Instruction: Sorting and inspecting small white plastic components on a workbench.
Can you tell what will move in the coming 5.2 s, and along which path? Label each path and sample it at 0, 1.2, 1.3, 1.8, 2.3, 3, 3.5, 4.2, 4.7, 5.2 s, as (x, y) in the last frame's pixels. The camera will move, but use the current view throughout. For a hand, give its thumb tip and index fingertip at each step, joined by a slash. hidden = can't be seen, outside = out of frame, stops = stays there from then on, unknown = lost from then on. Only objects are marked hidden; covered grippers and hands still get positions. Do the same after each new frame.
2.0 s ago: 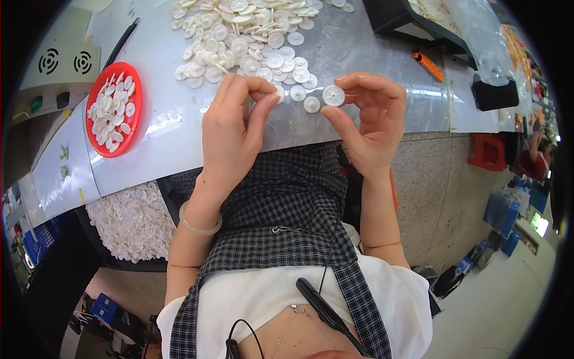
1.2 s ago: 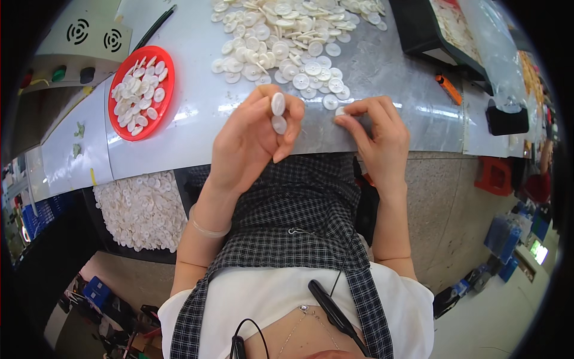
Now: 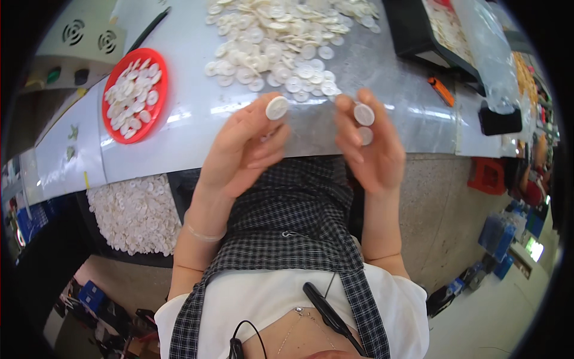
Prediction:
white plastic gear: hidden (314, 106) (315, 105) (316, 113) (294, 111) (277, 104) (109, 116) hidden hidden hidden
white plastic gear: hidden (324, 98) (325, 100) (357, 98) (361, 105) hidden hidden hidden hidden hidden
white plastic gear: hidden hidden hidden (335, 103) (335, 103) (335, 103) (328, 106) (340, 107) (337, 105) (349, 115)
white plastic gear: hidden hidden hidden hidden hidden hidden hidden (253, 73) (244, 108) (256, 111)
left hand: (269, 106)/(283, 109) (299, 115)/(297, 106) (308, 113)/(306, 104) (310, 114)/(304, 114) (286, 106)/(303, 119) (265, 105)/(294, 108) (106, 117)/(117, 106) (250, 83)/(243, 78) (228, 99)/(249, 108) (244, 104)/(259, 120)
right hand: (380, 104)/(356, 95) (326, 102)/(338, 99) (328, 102)/(338, 100) (367, 95)/(369, 109) (372, 99)/(369, 112) (369, 104)/(357, 99) (334, 110)/(339, 99) (343, 103)/(344, 102) (346, 95)/(331, 107) (362, 100)/(343, 117)

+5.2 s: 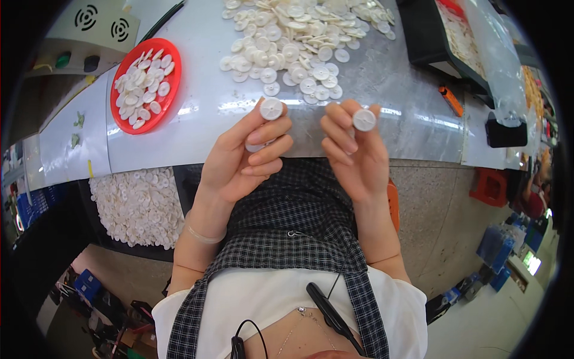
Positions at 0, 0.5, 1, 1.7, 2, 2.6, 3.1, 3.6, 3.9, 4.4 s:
white plastic gear: (271, 109) (265, 108) (254, 106) hidden hidden hidden hidden hidden hidden hidden
white plastic gear: hidden hidden hidden hidden (258, 84) (247, 98) (260, 102) (211, 89) hidden hidden
white plastic gear: hidden (320, 92) (320, 92) (320, 92) (319, 97) (334, 102) (314, 111) (316, 114) (310, 114) hidden
left hand: (259, 101)/(274, 118) (259, 103)/(270, 118) (239, 99)/(256, 109) (236, 74)/(230, 58) (255, 90)/(247, 85) (234, 91)/(251, 97) (250, 97)/(267, 104) (187, 87)/(211, 85) (108, 101)/(113, 94) (238, 115)/(233, 107)
right hand: (377, 105)/(357, 120) (383, 114)/(373, 135) (375, 112)/(372, 126) (339, 96)/(343, 90) (329, 103)/(332, 95) (340, 107)/(335, 98) (325, 107)/(320, 120) (326, 110)/(312, 119) (323, 109)/(310, 122) (356, 106)/(346, 116)

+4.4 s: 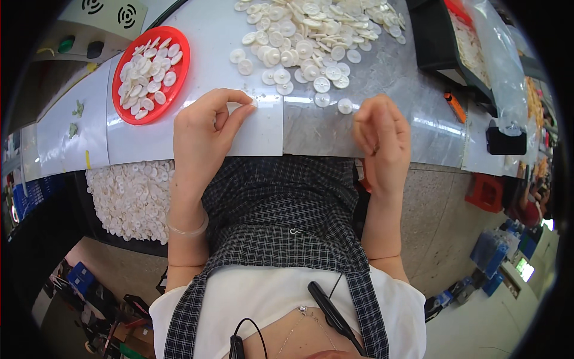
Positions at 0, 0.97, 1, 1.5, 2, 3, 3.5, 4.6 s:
white plastic gear: (345, 106) (307, 125) (308, 128) (335, 107) (321, 100) hidden hidden hidden
white plastic gear: (245, 66) (245, 66) (245, 66) (245, 66) (245, 66) (236, 59) (238, 86) hidden
white plastic gear: (284, 87) (284, 87) (284, 87) (284, 87) (284, 87) (268, 107) (283, 110) (319, 98)
left hand: (248, 110)/(243, 100) (245, 97)/(262, 104) (244, 96)/(259, 106) (239, 79)/(253, 109) (276, 98)/(272, 80) (239, 66)/(236, 55) (227, 83)/(242, 92) (239, 59)/(229, 40)
right hand: (369, 108)/(359, 118) (318, 124)/(325, 120) (317, 126)/(322, 123) (339, 103)/(326, 109) (335, 95)/(316, 102) (274, 112)/(283, 107) (287, 115)/(292, 106) (329, 90)/(312, 101)

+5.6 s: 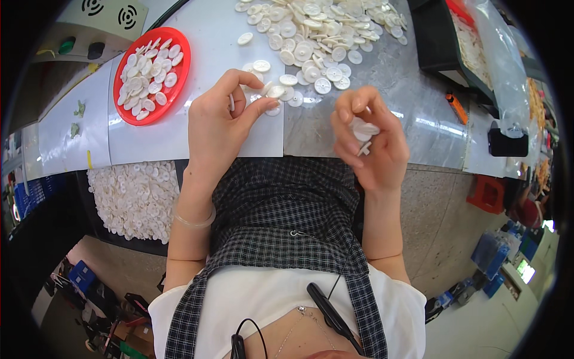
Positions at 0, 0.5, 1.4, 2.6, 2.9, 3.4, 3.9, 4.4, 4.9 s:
white plastic gear: hidden (260, 82) (244, 88) (273, 116) (276, 118) (270, 115) hidden hidden hidden
white plastic gear: (288, 80) (285, 79) (310, 101) (324, 112) (325, 113) (325, 113) hidden hidden hidden
white plastic gear: hidden hidden hidden hidden hidden hidden (278, 96) (278, 94) (274, 107)
white plastic gear: hidden (295, 99) (295, 99) (295, 99) (295, 99) (295, 99) (295, 99) (297, 102) (329, 105)
left hand: (270, 100)/(255, 90) (259, 100)/(251, 79) (241, 78)/(247, 86) (289, 130)/(283, 106) (292, 133)/(286, 107) (283, 126)/(281, 104) (265, 104)/(255, 88) (281, 104)/(270, 87) (264, 110)/(285, 96)
right hand: (374, 100)/(357, 111) (293, 79)/(298, 71) (320, 88)/(325, 107) (346, 99)/(305, 97) (348, 96)/(304, 103) (351, 95)/(306, 102) (305, 103)/(310, 96) (308, 107)/(313, 102) (339, 97)/(317, 108)

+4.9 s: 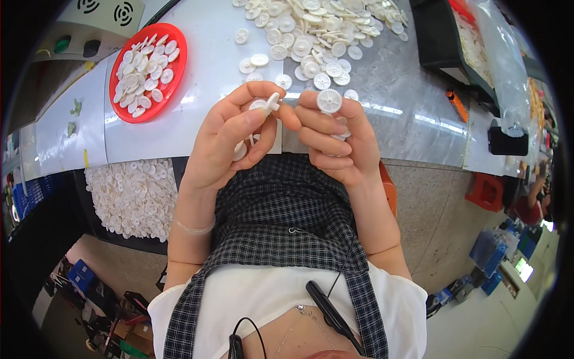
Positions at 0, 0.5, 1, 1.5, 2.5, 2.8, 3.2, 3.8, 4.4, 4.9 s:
white plastic gear: (272, 103) (285, 115) (212, 92) hidden hidden hidden hidden hidden hidden hidden
white plastic gear: (255, 78) (255, 78) (255, 78) (253, 78) (256, 96) (253, 97) (249, 93) hidden hidden hidden
white plastic gear: (272, 107) (272, 107) (272, 107) (270, 108) (318, 99) (333, 124) hidden hidden hidden hidden
white plastic gear: (248, 66) (248, 66) (248, 66) (248, 66) (248, 66) (248, 66) (248, 66) (245, 67) (246, 82) (252, 93)
white plastic gear: (259, 59) (259, 59) (259, 59) (259, 59) (259, 59) (259, 59) (259, 59) (259, 60) (293, 91) (296, 104)
left hand: (262, 106)/(284, 92) (285, 129)/(283, 101) (202, 95)/(221, 78) (250, 87)/(244, 76) (244, 89)/(260, 112) (244, 89)/(255, 116) (238, 92)/(268, 98) (224, 65)/(227, 70) (234, 78)/(250, 91) (239, 88)/(253, 103)
right hand: (339, 93)/(316, 103) (339, 93)/(319, 104) (312, 101)/(303, 114) (277, 113)/(287, 107) (326, 93)/(310, 109) (344, 104)/(323, 120) (324, 105)/(303, 123) (266, 72)/(266, 61) (300, 99)/(295, 86) (290, 119)/(287, 93)

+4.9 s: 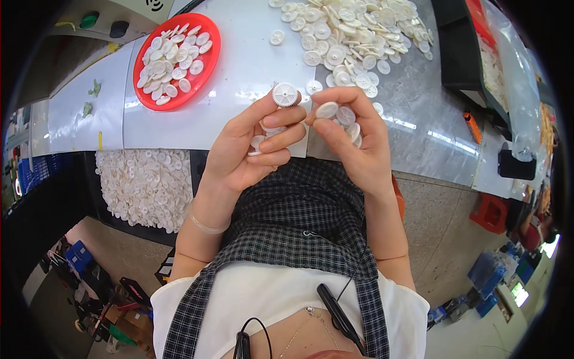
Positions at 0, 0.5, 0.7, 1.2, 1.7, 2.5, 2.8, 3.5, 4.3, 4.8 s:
white plastic gear: (284, 94) (269, 93) (268, 104) hidden hidden hidden hidden hidden hidden hidden
white plastic gear: (326, 110) (321, 110) (316, 115) (315, 125) (314, 124) hidden hidden hidden hidden hidden
pile of white plastic gears: (354, 38) (354, 38) (354, 38) (354, 38) (354, 38) (354, 38) (354, 38) (354, 38) (348, 56) (341, 60)
left hand: (272, 88)/(287, 105) (254, 87)/(271, 102) (252, 92)/(273, 106) (270, 92)/(275, 126) (285, 101)/(294, 123) (102, 174)/(114, 170) (92, 194)/(104, 176) (313, 17)/outside (325, 67)/(300, 19) (336, 130)/(341, 121)
right hand: (319, 124)/(318, 99) (313, 127)/(315, 98) (308, 134)/(311, 105) (301, 149)/(315, 112) (301, 150)/(313, 110) (93, 151)/(102, 156) (105, 193)/(114, 198) (395, 37)/(409, 17) (369, 69)/(388, 44) (359, 138)/(370, 116)

